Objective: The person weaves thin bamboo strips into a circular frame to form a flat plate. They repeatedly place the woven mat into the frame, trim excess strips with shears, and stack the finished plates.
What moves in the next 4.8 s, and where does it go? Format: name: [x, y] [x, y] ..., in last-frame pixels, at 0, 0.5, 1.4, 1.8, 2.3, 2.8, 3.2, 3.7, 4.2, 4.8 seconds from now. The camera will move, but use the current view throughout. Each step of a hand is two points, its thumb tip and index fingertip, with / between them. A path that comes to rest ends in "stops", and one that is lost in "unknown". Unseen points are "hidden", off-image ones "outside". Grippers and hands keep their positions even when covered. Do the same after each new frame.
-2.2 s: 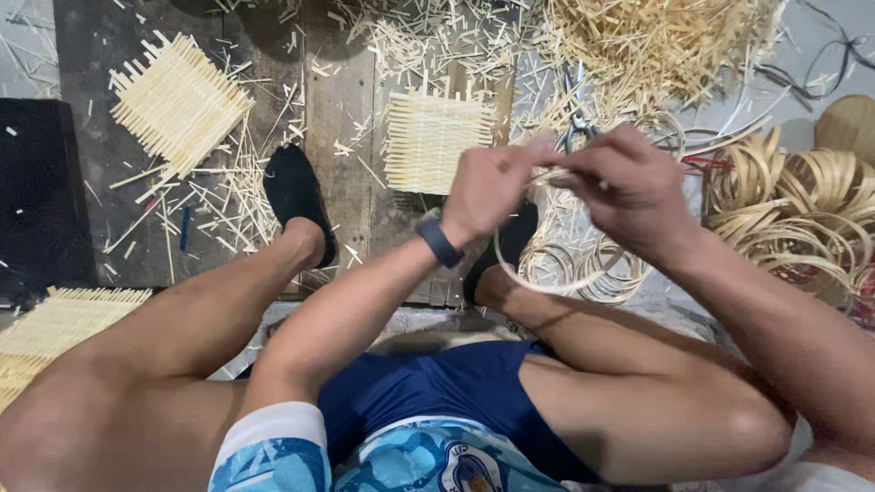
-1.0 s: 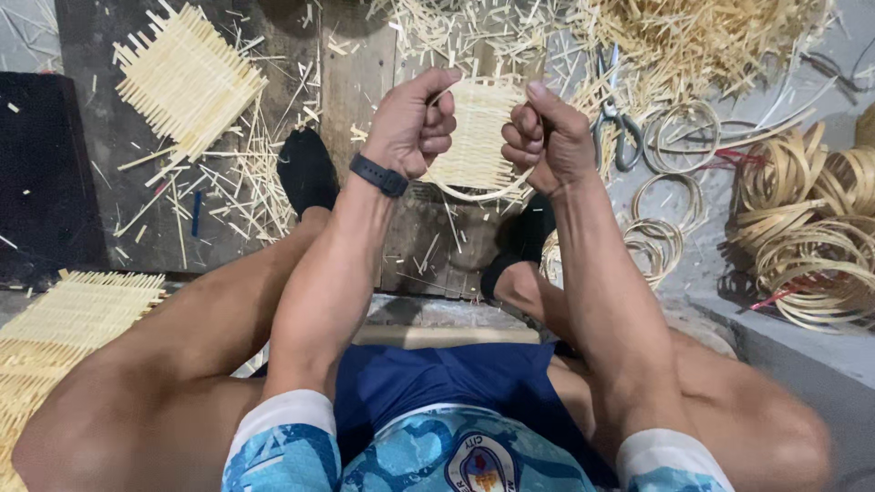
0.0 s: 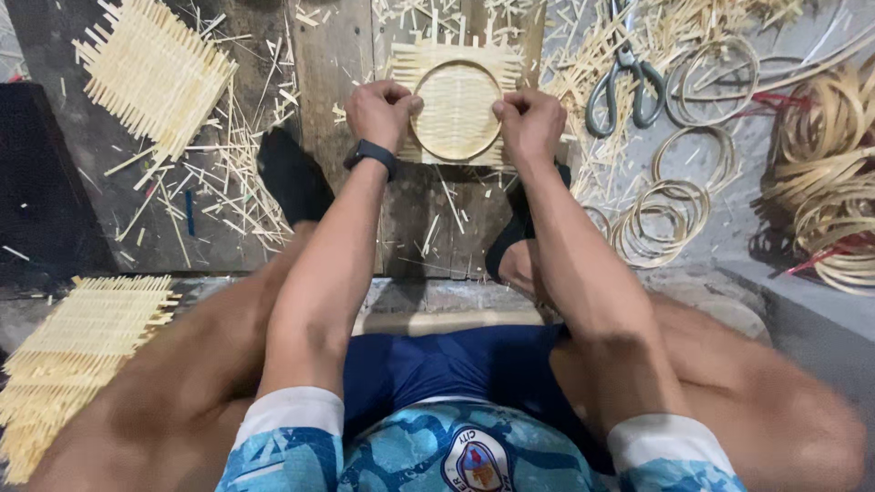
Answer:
bamboo ring frame: [457, 111] [469, 116] [478, 123] [467, 128] [461, 125] [458, 107] [497, 61] [459, 101] [469, 92] [485, 93]
woven bamboo mat: [457, 104] [457, 104] [481, 114] [472, 125] [462, 125] [463, 105] [508, 63] [485, 83] [487, 76] [499, 78]
round wooden mold with block base: hidden hidden hidden hidden hidden hidden [489, 32] [459, 101] [471, 92] [489, 96]
metal shears: [625, 66] [625, 66] [625, 66] [625, 66] [625, 66] [625, 66] [625, 66] [619, 67] [607, 120] [574, 101]
left hand: [416, 102]/[407, 98] [420, 106]/[414, 101] [474, 69]/[475, 70] [471, 71]/[466, 69] [455, 74]/[429, 57] [426, 67]/[416, 82] [458, 82]/[463, 73] [479, 127]/[452, 79] [482, 118]/[496, 74] [483, 126]/[478, 68]
right hand: [502, 109]/[510, 103] [507, 109]/[514, 104] [456, 159]/[451, 180] [498, 112]/[501, 119] [460, 70]/[469, 60] [440, 38]/[455, 44] [676, 70]/[685, 64] [584, 119]/[627, 93] [585, 150]/[606, 144] [585, 122]/[604, 109]

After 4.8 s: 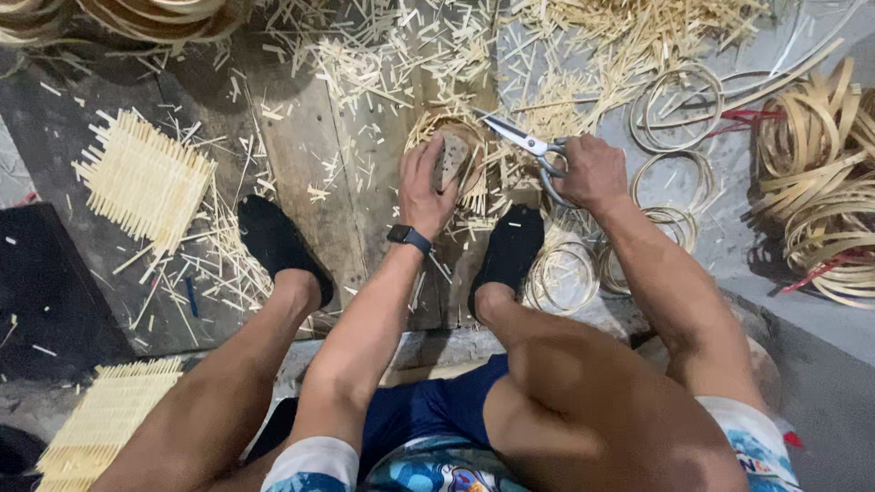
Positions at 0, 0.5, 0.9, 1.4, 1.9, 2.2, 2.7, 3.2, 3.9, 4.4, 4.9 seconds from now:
bamboo ring frame: [447, 156] [452, 161] [451, 158] [455, 160] [458, 165] [452, 157] [455, 160] [448, 155] [455, 158] [452, 178] [456, 194]
round wooden mold with block base: [451, 159] [458, 160] [459, 157] [460, 162] [462, 167] [459, 163] [461, 165] [449, 159] [459, 161] [453, 189] [454, 198]
metal shears: [539, 148] [534, 153] [526, 148] [531, 139] [515, 144] [518, 145] [513, 141] [528, 143] [514, 143] [603, 101] [600, 107]
left hand: [451, 183]/[435, 137] [455, 187]/[445, 142] [477, 178]/[461, 135] [466, 190]/[471, 150] [466, 201]/[480, 168] [469, 187]/[451, 140] [461, 194]/[477, 147] [467, 190]/[465, 158] [465, 185]/[463, 138] [449, 151]/[446, 139] [442, 155]/[439, 147]
right hand: [551, 167]/[568, 153] [550, 164]/[565, 151] [541, 169]/[563, 147] [544, 161]/[567, 136] [537, 167]/[560, 143] [534, 165]/[560, 139] [547, 166]/[561, 141] [546, 153]/[563, 144] [531, 161]/[547, 138] [565, 143]/[601, 114] [482, 174]/[487, 176]

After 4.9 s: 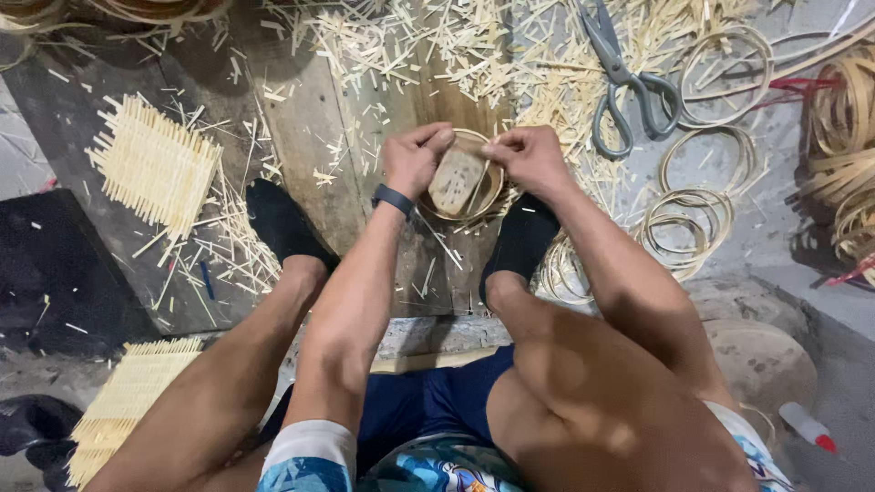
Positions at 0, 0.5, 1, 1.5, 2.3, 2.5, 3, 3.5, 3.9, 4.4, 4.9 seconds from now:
bamboo ring frame: [462, 175] [451, 166] [453, 151] [467, 166] outside hidden hidden hidden hidden hidden hidden
round wooden mold with block base: [459, 179] [449, 165] [448, 154] [465, 188] [468, 202] [458, 189] [417, 166] [416, 170] [416, 170] [416, 170] hidden
woven bamboo mat: [156, 164] [156, 164] [156, 164] [156, 164] [156, 164] [156, 164] [156, 164] [155, 168] [201, 162] [204, 160] [431, 158]
left hand: [447, 134]/[444, 125] [428, 179]/[430, 176] [441, 181]/[442, 175] [459, 147]/[460, 132] outside [372, 53]/[374, 55] [313, 154]/[295, 126] [192, 201]/[187, 190] [211, 184]/[185, 163] [206, 187]/[193, 163] [413, 211]/[428, 188]
right hand: [489, 154]/[494, 155] [485, 169]/[491, 174] [475, 179]/[479, 180] [465, 173]/[469, 164] [498, 190]/[484, 168] [494, 182]/[478, 157] [462, 166]/[459, 166] [488, 185]/[481, 190] [483, 178]/[477, 186] [481, 183]/[475, 189] [474, 154]/[470, 139]

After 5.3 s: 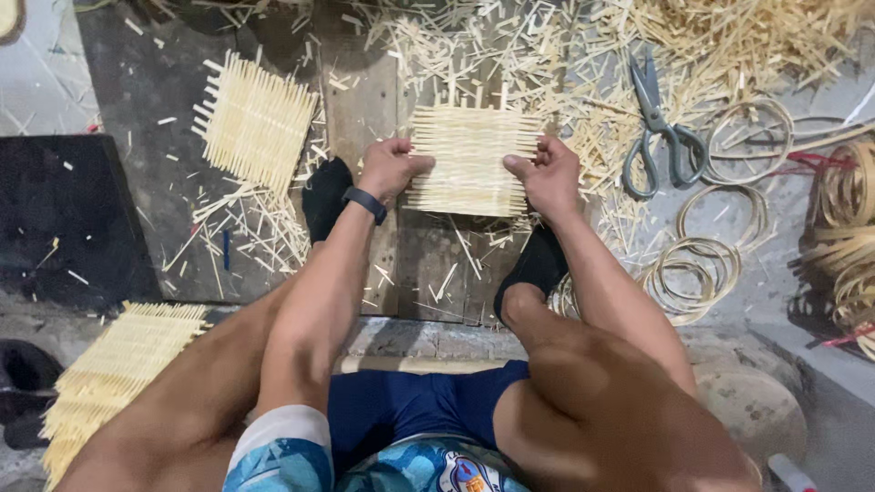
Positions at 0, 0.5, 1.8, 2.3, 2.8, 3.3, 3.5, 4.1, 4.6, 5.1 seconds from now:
woven bamboo mat: [472, 159] [458, 149] [487, 184] stops
bamboo ring frame: hidden [748, 462] [546, 251] [519, 235] [492, 156] [504, 174] [486, 160] [485, 163] [489, 170] [490, 175]
left hand: [432, 158]/[425, 145] [414, 146]/[397, 127] [552, 192]/[574, 201] [453, 124]/[470, 204] [423, 122]/[441, 142] [452, 127]/[449, 149] [442, 139]/[443, 140] [446, 163]/[437, 156] [448, 169]/[442, 160] [453, 164]/[444, 161]
right hand: [511, 157]/[521, 141] [637, 123]/[652, 117] [583, 228]/[594, 205] [486, 232]/[492, 213] [583, 129]/[549, 143] [549, 145]/[541, 167] [531, 167]/[538, 164] [527, 167]/[535, 158] [529, 167]/[535, 165] [527, 173]/[534, 169]

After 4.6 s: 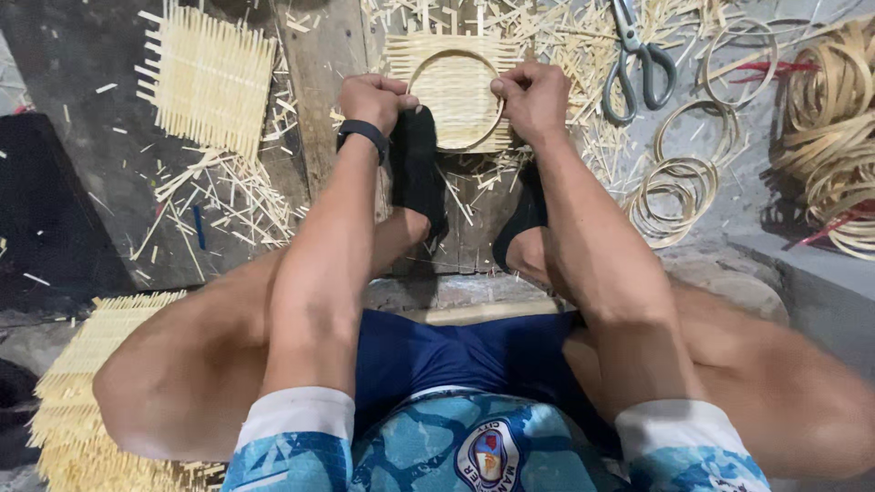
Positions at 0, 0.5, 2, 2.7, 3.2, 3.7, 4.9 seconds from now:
round wooden mold with block base: hidden hidden hidden [476, 70] [486, 63] [501, 61] [506, 66]
metal shears: [632, 46] [632, 46] [632, 46] [632, 46] [633, 46] [611, 92] [571, 71]
woven bamboo mat: [454, 90] [454, 90] [458, 50] [502, 44] [522, 24] [538, 17] [534, 13]
bamboo ring frame: [455, 100] [456, 103] [455, 72] [481, 49] [483, 61] [497, 59] [497, 64]
left hand: [411, 98]/[403, 89] [416, 90]/[405, 88] [420, 38]/[409, 42] [464, 60]/[466, 28] [498, 96]/[460, 42] [495, 100]/[507, 37] [518, 98]/[511, 42]
right hand: [497, 82]/[503, 79] [496, 89]/[503, 84] [427, 21]/[452, 26] [699, 21]/outside [626, 96]/[655, 69] [589, 104]/[608, 119] [599, 92]/[614, 72]

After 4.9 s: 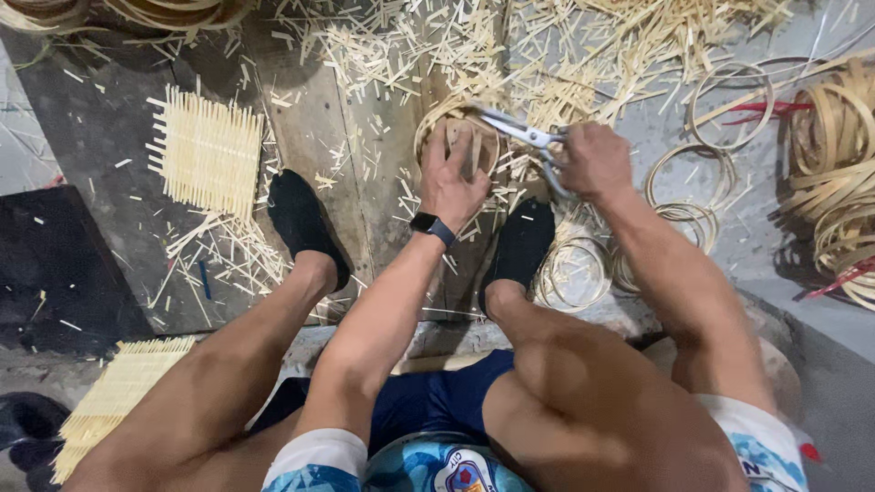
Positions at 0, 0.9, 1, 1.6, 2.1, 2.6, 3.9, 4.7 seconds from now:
round wooden mold with block base: [465, 148] [464, 154] [464, 156] [462, 152] [457, 147] [465, 153] [471, 189] [454, 167]
metal shears: [537, 139] [538, 134] [525, 131] [541, 130] [539, 123] [529, 133] [612, 97] [612, 97]
bamboo ring frame: [457, 146] [459, 149] [459, 151] [459, 148] [453, 146] [462, 150] [468, 174] [453, 167]
left hand: [480, 173]/[467, 128] [458, 184]/[468, 140] [458, 185]/[474, 145] [476, 187]/[470, 144] [464, 169]/[437, 119] [463, 179]/[465, 127] [460, 145]/[459, 132] [431, 192]/[436, 188]
right hand: [566, 157]/[579, 138] [549, 150]/[576, 132] [554, 150]/[577, 128] [557, 144]/[573, 125] [559, 144]/[582, 116] [550, 154]/[571, 130] [497, 155]/[502, 154] [487, 171]/[497, 181]

